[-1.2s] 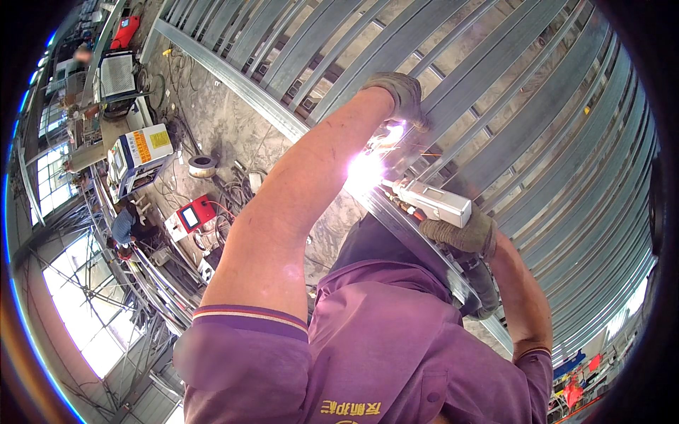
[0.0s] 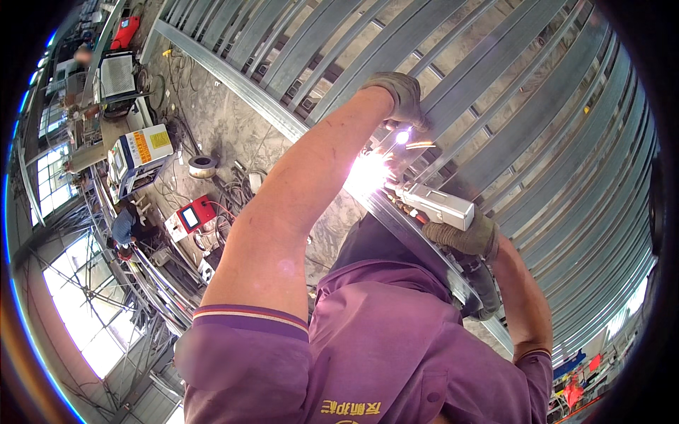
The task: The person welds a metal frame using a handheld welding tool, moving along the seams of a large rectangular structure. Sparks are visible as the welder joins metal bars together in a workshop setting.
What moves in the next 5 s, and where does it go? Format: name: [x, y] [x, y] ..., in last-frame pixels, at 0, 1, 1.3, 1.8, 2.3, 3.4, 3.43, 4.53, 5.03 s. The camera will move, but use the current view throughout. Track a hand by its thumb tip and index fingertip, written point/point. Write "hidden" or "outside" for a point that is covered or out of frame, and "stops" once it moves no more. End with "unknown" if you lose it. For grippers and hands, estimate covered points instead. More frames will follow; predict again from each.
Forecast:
silver handheld laser welding gun: [437, 205] [439, 208] [441, 209] [442, 211] [444, 214] [447, 219] [447, 219] [451, 225] [456, 224]
right hand: [426, 234]/[425, 210] [428, 237]/[426, 213] [429, 238]/[428, 214] [430, 240]/[429, 218] [433, 244]/[432, 220] [435, 248]/[431, 223] [435, 248]/[431, 223] [438, 252]/[441, 234] [443, 252]/[446, 233]

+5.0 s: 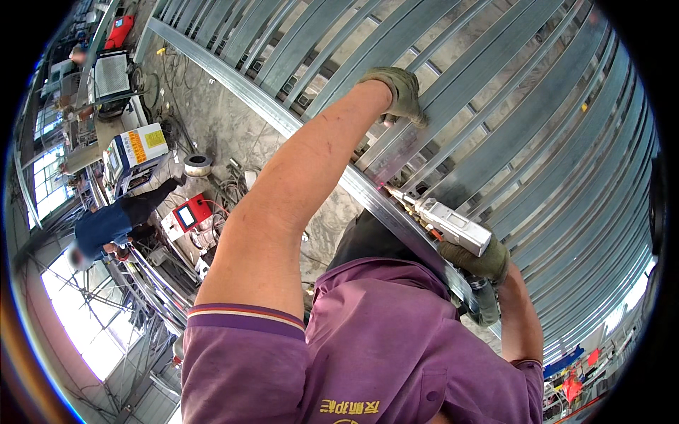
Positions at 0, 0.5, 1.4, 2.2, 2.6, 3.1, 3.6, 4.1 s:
silver handheld laser welding gun: [454, 225] [464, 221] [467, 214] [415, 179] stops
left hand: [420, 129]/[394, 119] [397, 84]/[373, 76] [406, 98]/[384, 95] [406, 100]/[380, 102] [407, 100]/[381, 102] [409, 98]/[382, 101] stops
right hand: [441, 252]/[443, 234] [449, 250]/[448, 227] [453, 246]/[449, 220] [400, 207]/[399, 181] stops

